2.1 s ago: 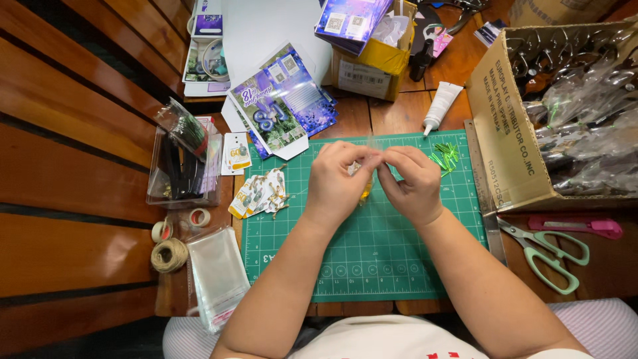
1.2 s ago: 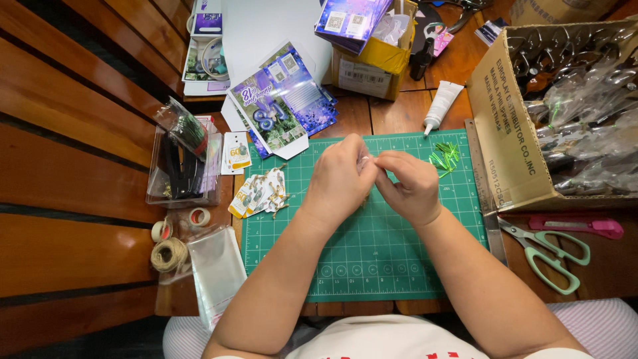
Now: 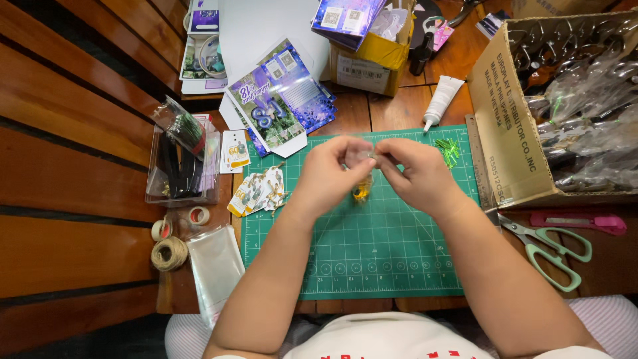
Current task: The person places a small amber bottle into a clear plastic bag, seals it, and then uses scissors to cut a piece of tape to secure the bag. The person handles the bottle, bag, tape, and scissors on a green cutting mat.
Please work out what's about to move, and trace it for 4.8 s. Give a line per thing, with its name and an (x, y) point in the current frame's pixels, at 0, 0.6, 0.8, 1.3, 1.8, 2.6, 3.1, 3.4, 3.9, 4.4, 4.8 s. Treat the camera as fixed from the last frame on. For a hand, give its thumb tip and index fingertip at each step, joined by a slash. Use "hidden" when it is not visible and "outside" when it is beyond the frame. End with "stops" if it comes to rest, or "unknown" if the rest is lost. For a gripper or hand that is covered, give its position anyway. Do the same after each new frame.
left hand: (369, 163)/(372, 148) (368, 168)/(368, 156) (367, 163)/(367, 160) (368, 162)/(366, 162) (367, 160)/(364, 159) (362, 158)/(361, 161) (366, 166)/(362, 157) (371, 173)/(361, 162) (374, 172)/(362, 171) (362, 161)/(357, 160) (360, 161)/(354, 160)
right hand: (382, 156)/(374, 156) (377, 157)/(370, 161) (375, 157)/(370, 160) (377, 156)/(370, 159) (370, 167)/(369, 162) (367, 157)/(366, 160) (368, 158)/(366, 161) (371, 163)/(369, 165) (372, 167)/(376, 172) (369, 154)/(370, 160) (372, 152)/(367, 156)

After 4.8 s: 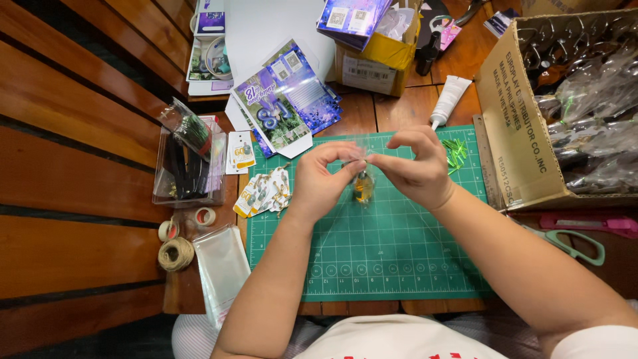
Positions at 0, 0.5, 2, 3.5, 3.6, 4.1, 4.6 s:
right hand: (377, 154)/(372, 158) (367, 154)/(373, 162) (375, 152)/(374, 162) (371, 159)/(374, 160) (372, 165)/(381, 165) (377, 168)/(373, 162) (373, 159)/(370, 159)

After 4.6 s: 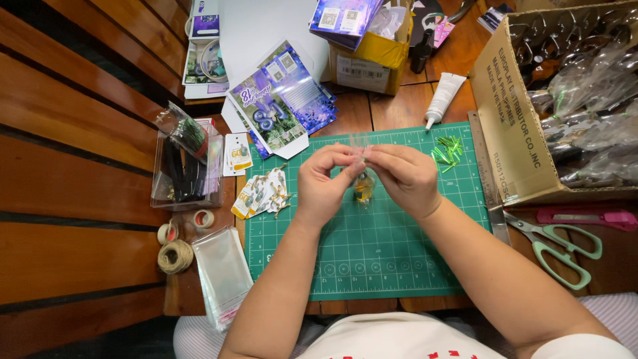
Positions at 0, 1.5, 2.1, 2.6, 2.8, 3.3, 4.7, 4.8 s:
right hand: (366, 157)/(364, 157) (375, 155)/(378, 149) (367, 161)/(370, 155) (365, 162)/(365, 152) (367, 163)/(365, 154) (370, 160)/(368, 160) (375, 160)/(378, 163) (375, 162)/(379, 168)

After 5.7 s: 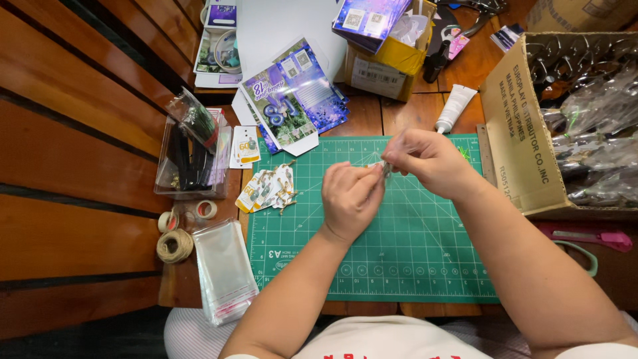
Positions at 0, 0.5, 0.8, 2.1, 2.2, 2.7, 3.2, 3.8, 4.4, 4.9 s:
left hand: (381, 174)/(382, 176) (369, 167)/(379, 154) (371, 170)/(377, 155) (408, 152)/(400, 144) (407, 156)/(402, 148) (402, 163)/(393, 154) (396, 165)/(389, 152) (390, 158)/(386, 159) (385, 169)/(385, 166) (395, 160)/(385, 140)
right hand: (386, 156)/(388, 159) (381, 157)/(380, 147) (399, 166)/(391, 137) (366, 203)/(376, 178) (367, 206)/(377, 179) (391, 185)/(402, 163) (400, 160)/(385, 146) (384, 161)/(403, 156) (378, 171)/(390, 168) (433, 120)/(406, 101)

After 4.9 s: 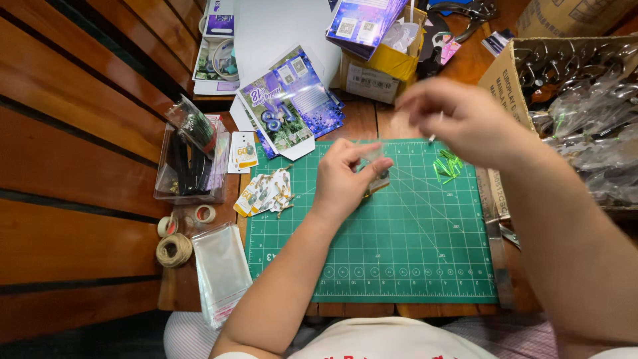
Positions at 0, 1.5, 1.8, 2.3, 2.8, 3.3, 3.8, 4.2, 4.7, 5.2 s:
small roll of clear tape: (204, 213) (204, 213) (204, 213) (204, 213) (204, 213) (203, 213) (229, 225) (390, 210) (416, 197) (414, 197)
left hand: (390, 162)/(380, 144) (363, 129)/(364, 128) (343, 147)/(346, 136) (380, 172)/(377, 163) (264, 195)/(256, 176) (205, 228)/(205, 224) (236, 219)/(238, 225) (391, 224)/(386, 216) (422, 207)/(417, 202) (421, 203)/(413, 207)
right hand: (425, 123)/(399, 105) (365, 168)/(376, 168) (367, 177)/(378, 154) (385, 186)/(389, 165) (417, 215)/(416, 200) (420, 237)/(417, 223) (429, 241)/(425, 230) (418, 207)/(407, 189) (427, 193)/(422, 184) (421, 186)/(420, 189)

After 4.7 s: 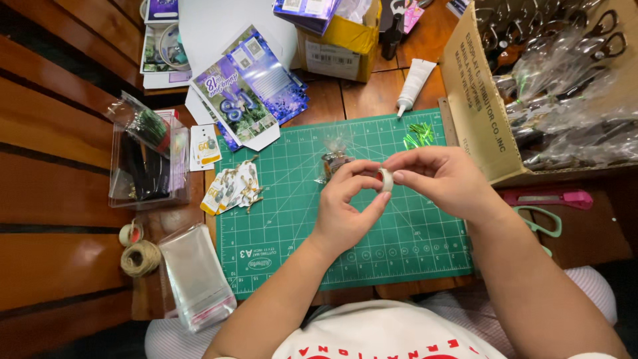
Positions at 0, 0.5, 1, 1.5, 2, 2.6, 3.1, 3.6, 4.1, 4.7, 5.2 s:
small roll of clear tape: (385, 181) (383, 180) (387, 189) (387, 190) (387, 191) (386, 200) (377, 201) (378, 204) (386, 192) stops
scissors with mint green handles: (526, 222) (526, 222) (526, 222) (526, 222) (526, 222) (515, 225) (544, 244) (488, 233) (410, 214) stops
left hand: (388, 192)/(382, 187) (387, 188)/(379, 192) (394, 199)/(384, 203) (395, 199)/(377, 164) (395, 199)/(381, 164) (393, 206)/(391, 180) (384, 206)/(388, 183) (386, 210)/(387, 184) (392, 199)/(379, 169) (376, 178)/(376, 174) (398, 204)/(382, 174)
right hand: (394, 176)/(388, 167) (387, 169)/(386, 173) (395, 162)/(393, 166) (396, 163)/(391, 168) (395, 161)/(389, 166) (527, 250)/(524, 218) (561, 263)/(546, 227) (483, 259)/(460, 213) (378, 214)/(411, 187) (380, 218)/(405, 189) (389, 231)/(408, 189)

